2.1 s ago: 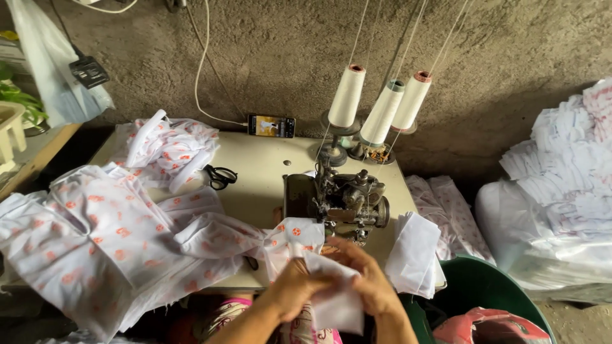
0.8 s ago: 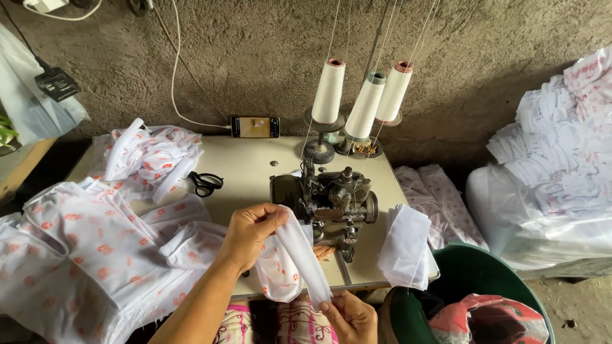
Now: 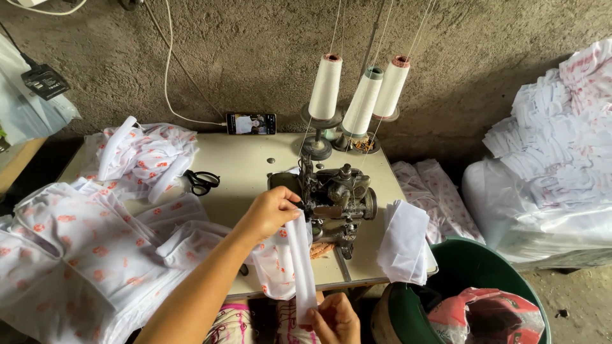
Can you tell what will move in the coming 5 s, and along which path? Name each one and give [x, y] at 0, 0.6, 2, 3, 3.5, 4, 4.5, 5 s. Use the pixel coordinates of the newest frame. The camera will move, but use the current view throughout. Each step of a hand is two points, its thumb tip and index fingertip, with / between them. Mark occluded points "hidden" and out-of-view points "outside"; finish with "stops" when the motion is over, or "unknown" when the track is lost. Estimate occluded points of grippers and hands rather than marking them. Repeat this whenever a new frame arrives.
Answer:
white fabric strip: [302, 268] [299, 277] [303, 305] [300, 270] [300, 268] [303, 273] [295, 262] [303, 241]
white fabric piece with orange print: [268, 260] [268, 260] [248, 243] [247, 248] [241, 243] [242, 242] [239, 242] [247, 244]
left hand: [299, 213]/[298, 205] [297, 222]/[293, 213] [327, 258]/[309, 228] [306, 288]/[308, 292] [271, 282]/[294, 247] [298, 260]/[311, 242] [306, 260]/[312, 242] [313, 302]/[320, 288]
right hand: [310, 310]/[325, 315] [302, 322]/[301, 320] [307, 319]/[309, 310] [321, 274]/[309, 268] [303, 289]/[308, 286] [320, 269]/[316, 267] [323, 248]/[307, 250] [313, 271]/[312, 277]

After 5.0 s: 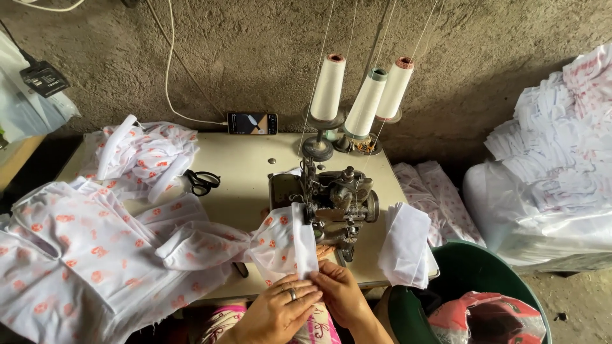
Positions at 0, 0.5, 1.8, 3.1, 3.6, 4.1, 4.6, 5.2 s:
white fabric strip: [304, 244] [303, 233] [295, 206] [284, 188] [264, 217] [309, 245] [282, 255] [238, 270]
white fabric piece with orange print: [249, 247] [248, 247] [251, 239] [239, 238] [221, 245] [242, 257] [153, 320] [235, 299]
black thread snips: [241, 269] [241, 269] [241, 269] [241, 269] [237, 262] [234, 256] [232, 252] [238, 212]
left hand: [314, 306]/[322, 291] [305, 259]/[313, 243] [309, 252]/[312, 236] [305, 225]/[303, 227] [264, 220]/[242, 202] [301, 255]/[295, 245] [122, 323]/[128, 311] [231, 268]/[228, 259]
right hand: [314, 273]/[313, 279] [319, 268]/[312, 261] [323, 248]/[314, 241] [328, 275]/[327, 254] [295, 250]/[283, 251] [327, 238]/[323, 245] [231, 296]/[237, 262] [236, 306]/[252, 244]

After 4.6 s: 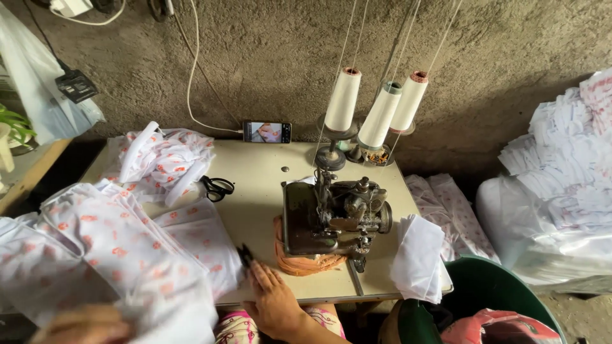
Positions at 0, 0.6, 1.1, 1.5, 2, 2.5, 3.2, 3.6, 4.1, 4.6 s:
white fabric strip: [297, 262] [255, 275] [270, 291] [325, 295] [360, 275] [338, 264] [292, 266] [299, 256] [292, 279] [286, 271]
white fabric piece with orange print: [172, 320] [251, 304] [281, 339] [302, 322] [354, 328] [290, 331] [273, 326] [276, 315] [278, 334] [264, 324]
black thread snips: [246, 257] [255, 214] stops
left hand: [144, 321]/[149, 310] [248, 272]/[246, 263] [271, 288]/[259, 287] [288, 299]/[285, 293] outside [342, 264]/[328, 256] [304, 271]/[288, 265] [310, 262]/[295, 258] [306, 276]/[298, 269] [309, 259]/[303, 260]
right hand: [244, 301]/[250, 267] [253, 310]/[269, 249] [309, 320]/[302, 262] [337, 294]/[337, 282] [369, 249]/[362, 249] [345, 244]/[342, 249] [311, 255]/[313, 242] [330, 275]/[328, 271] [329, 278]/[339, 283] [321, 282]/[327, 275]

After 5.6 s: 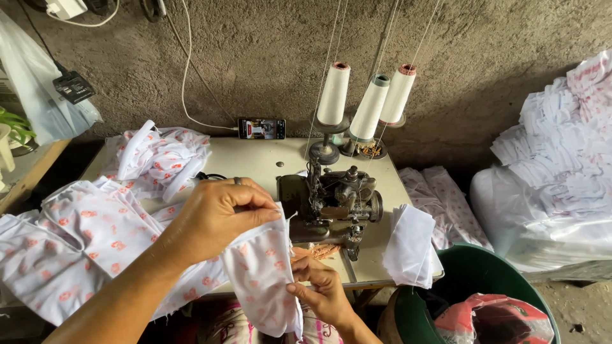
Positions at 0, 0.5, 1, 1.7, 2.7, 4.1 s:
white fabric strip: [263, 225] [249, 220] [286, 219] [287, 226] [293, 210] [282, 171]
white fabric piece with orange print: [263, 277] [262, 271] [292, 276] [301, 302] [303, 289] [298, 237]
left hand: [279, 217]/[277, 215] [262, 209]/[265, 205] [301, 209]/[301, 205] [309, 257]/[316, 221] [314, 234]/[317, 223] [319, 236]/[316, 229]
right hand: [287, 287]/[284, 282] [291, 286]/[292, 282] [309, 310]/[304, 302] [317, 323]/[319, 323] [318, 304]/[321, 313] [316, 252]/[321, 244]

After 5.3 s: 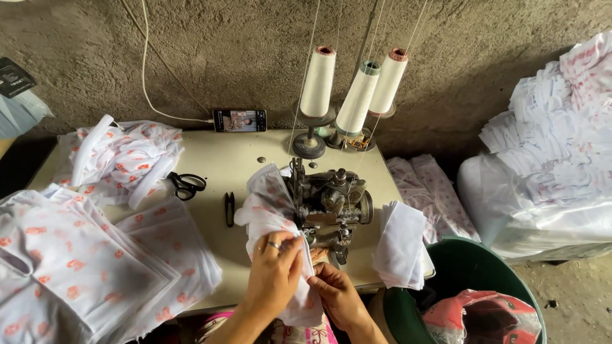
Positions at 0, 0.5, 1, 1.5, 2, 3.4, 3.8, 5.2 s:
white fabric piece with orange print: [282, 239] [283, 257] [280, 242] [273, 223] [263, 201] [305, 290] [300, 292] outside
left hand: [301, 252]/[301, 235] [284, 207]/[276, 190] [269, 187]/[264, 185] [259, 165]/[256, 166] [245, 144]/[240, 145] [280, 342]/outside outside [271, 310]/[264, 315]
right hand: [309, 277]/[307, 280] [302, 276]/[304, 282] [304, 276]/[306, 274] [300, 263]/[297, 262] [303, 252]/[298, 237] [324, 234]/[329, 239] [335, 253]/[340, 256] [250, 342]/outside

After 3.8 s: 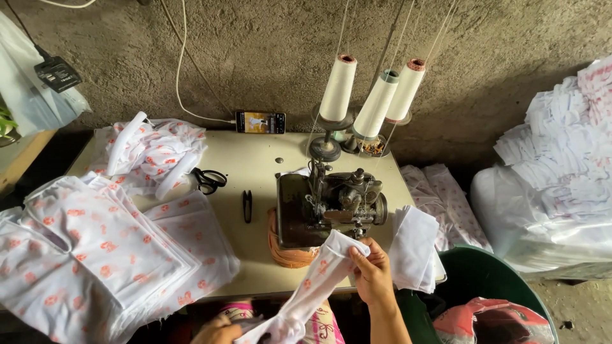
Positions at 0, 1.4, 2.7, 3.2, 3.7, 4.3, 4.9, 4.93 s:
white fabric piece with orange print: [316, 287] [249, 341] hidden hidden hidden hidden hidden hidden
orange-print fabric piece with white cuff: [132, 145] [132, 145] [132, 145] [130, 146] [101, 89] [308, 330] [312, 273] [310, 272]
left hand: outside/[239, 340] [286, 303]/[278, 309] [70, 341]/outside [131, 164]/[129, 161] [99, 93]/[90, 65] [282, 285]/[273, 275] outside outside/[338, 342]
right hand: [352, 249]/[356, 252] [271, 324]/[269, 335] [169, 269]/[165, 251] unknown

